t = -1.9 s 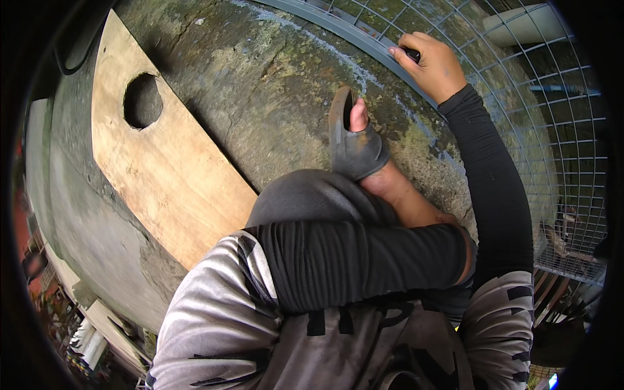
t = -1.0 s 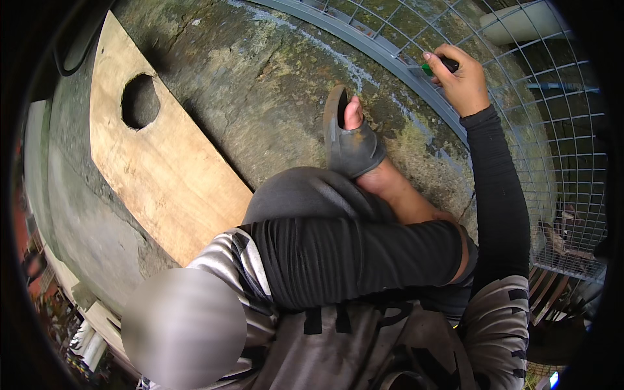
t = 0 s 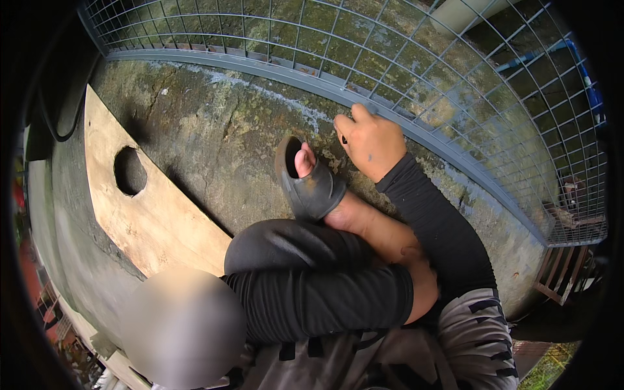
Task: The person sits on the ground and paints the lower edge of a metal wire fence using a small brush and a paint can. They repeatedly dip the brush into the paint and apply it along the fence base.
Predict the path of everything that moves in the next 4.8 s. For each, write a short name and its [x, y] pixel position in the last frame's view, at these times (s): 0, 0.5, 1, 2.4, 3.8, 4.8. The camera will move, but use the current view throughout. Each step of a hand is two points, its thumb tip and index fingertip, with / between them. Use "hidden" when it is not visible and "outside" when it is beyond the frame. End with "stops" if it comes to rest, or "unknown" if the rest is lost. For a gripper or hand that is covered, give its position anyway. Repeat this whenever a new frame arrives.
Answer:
small green and black paintbrush: [345, 138] [351, 106] [363, 116] [418, 142] [411, 132] [409, 144]
left hand: [414, 298]/[417, 287] [406, 300]/[412, 291] [401, 302]/[411, 289] [394, 301]/[404, 282] [394, 289]/[402, 268] [390, 288]/[401, 266]
right hand: [342, 132]/[345, 132] [337, 131]/[339, 126] [345, 141]/[347, 138] [403, 161]/[404, 156] [397, 149]/[400, 144] [402, 150]/[405, 146]

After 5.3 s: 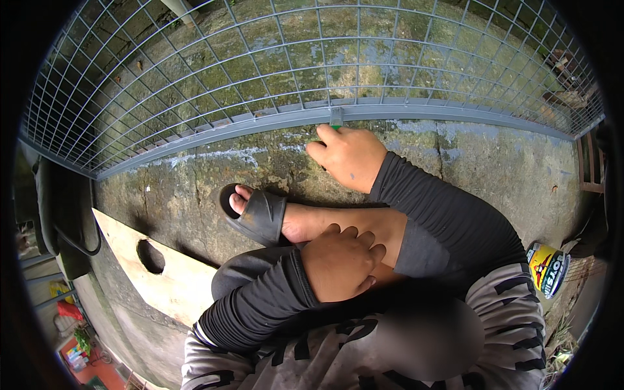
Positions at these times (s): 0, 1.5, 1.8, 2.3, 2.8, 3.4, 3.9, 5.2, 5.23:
small green and black paintbrush: [335, 127] [373, 121] [362, 133] [382, 120] [352, 135] [363, 92] [353, 91] [339, 90] [340, 89]
left hand: [363, 280]/[373, 252] [361, 281]/[371, 251] [360, 281]/[371, 250] [356, 278]/[368, 248] [364, 283]/[373, 254] [377, 285]/[381, 261] stops
right hand: [326, 159]/[322, 152] [363, 145]/[361, 138] [357, 163]/[353, 155] [373, 147]/[371, 139] [350, 170]/[354, 165] [366, 87]/[370, 80] [347, 82]/[352, 74] [329, 78]/[333, 73] [331, 78]/[335, 74]

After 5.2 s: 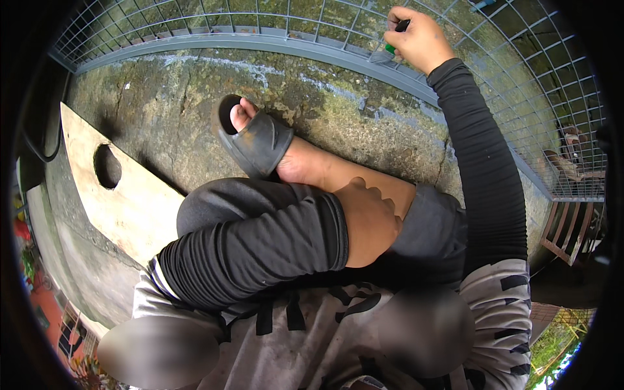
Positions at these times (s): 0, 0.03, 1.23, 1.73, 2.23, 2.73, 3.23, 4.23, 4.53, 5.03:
small green and black paintbrush: [392, 47] [394, 47] [401, 51] [394, 48] [395, 56] [401, 81] [398, 74] [379, 84] [373, 81] [358, 64]
left hand: [369, 248]/[378, 227] [369, 248]/[378, 227] [374, 240]/[375, 226] [374, 242]/[375, 227] [371, 239]/[374, 225] [376, 243]/[384, 226] [380, 239]/[386, 226] [375, 242]/[376, 229] [373, 258]/[378, 243] [377, 254]/[378, 240]
right hand: [389, 32]/[394, 30] [391, 33]/[396, 32] [402, 45]/[407, 39] [394, 36]/[397, 31] [394, 53]/[397, 43] [401, 91]/[399, 84] [397, 94]/[394, 88] [376, 118]/[368, 111] [373, 115]/[367, 105] [358, 98]/[352, 92]

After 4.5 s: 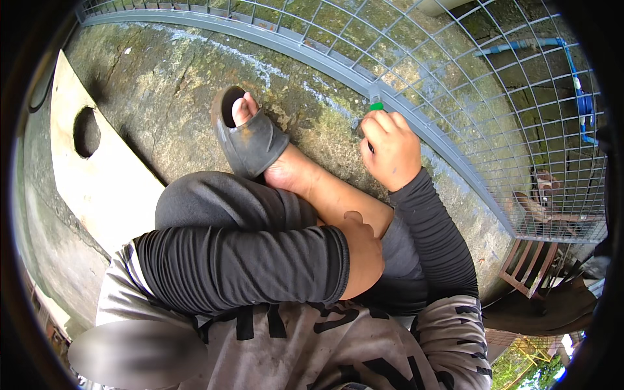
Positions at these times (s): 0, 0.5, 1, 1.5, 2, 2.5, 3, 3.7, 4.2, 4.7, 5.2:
small green and black paintbrush: [376, 107] [366, 88] [372, 88] [370, 89] [355, 77] [374, 97] [375, 86] [373, 92] [385, 56] [377, 50] [370, 53]
right hand: [369, 138]/[366, 128] [357, 120]/[354, 114] [354, 116]/[351, 110] [354, 118]/[353, 113] [336, 102]/[335, 96] [368, 127]/[368, 123] [364, 119]/[366, 115] [366, 121]/[365, 115] [389, 38]/[389, 47] [379, 28]/[383, 34] [370, 29]/[378, 32]

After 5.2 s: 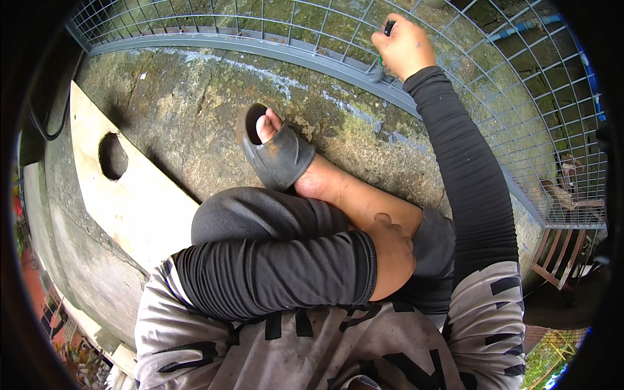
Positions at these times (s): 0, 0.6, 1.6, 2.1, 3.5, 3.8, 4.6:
small green and black paintbrush: [381, 56] [395, 58] [386, 54] [393, 53] [404, 87] [439, 101] [385, 101]
right hand: [377, 31]/[386, 33] [387, 42]/[395, 40] [379, 39]/[386, 34] [380, 38]/[390, 35] [409, 94]/[414, 91] [437, 107]/[444, 102] [379, 128]/[375, 121]

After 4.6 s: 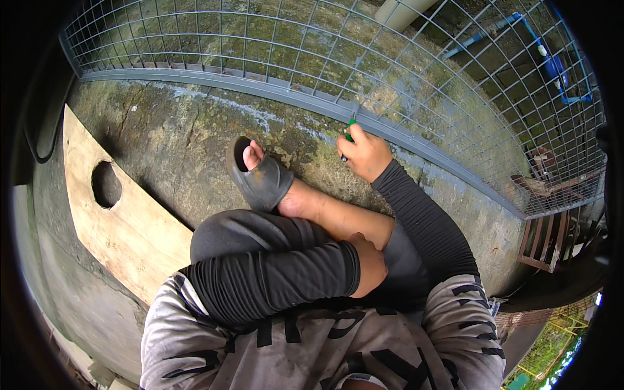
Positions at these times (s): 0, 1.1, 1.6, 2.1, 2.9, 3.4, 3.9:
small green and black paintbrush: [351, 127] [517, 280] [488, 317] [474, 307] [479, 326] stops
left hand: [362, 282]/[366, 274] [345, 218]/[357, 208] [308, 153]/[311, 151] [299, 150]/[301, 146] [307, 148]/[307, 145] [319, 154]/[320, 154] [322, 155]/[323, 156]
right hand: [348, 151]/[344, 146] [515, 285]/[521, 286] [497, 317]/[495, 316] [476, 303]/[475, 304] [485, 326]/[482, 325] stops

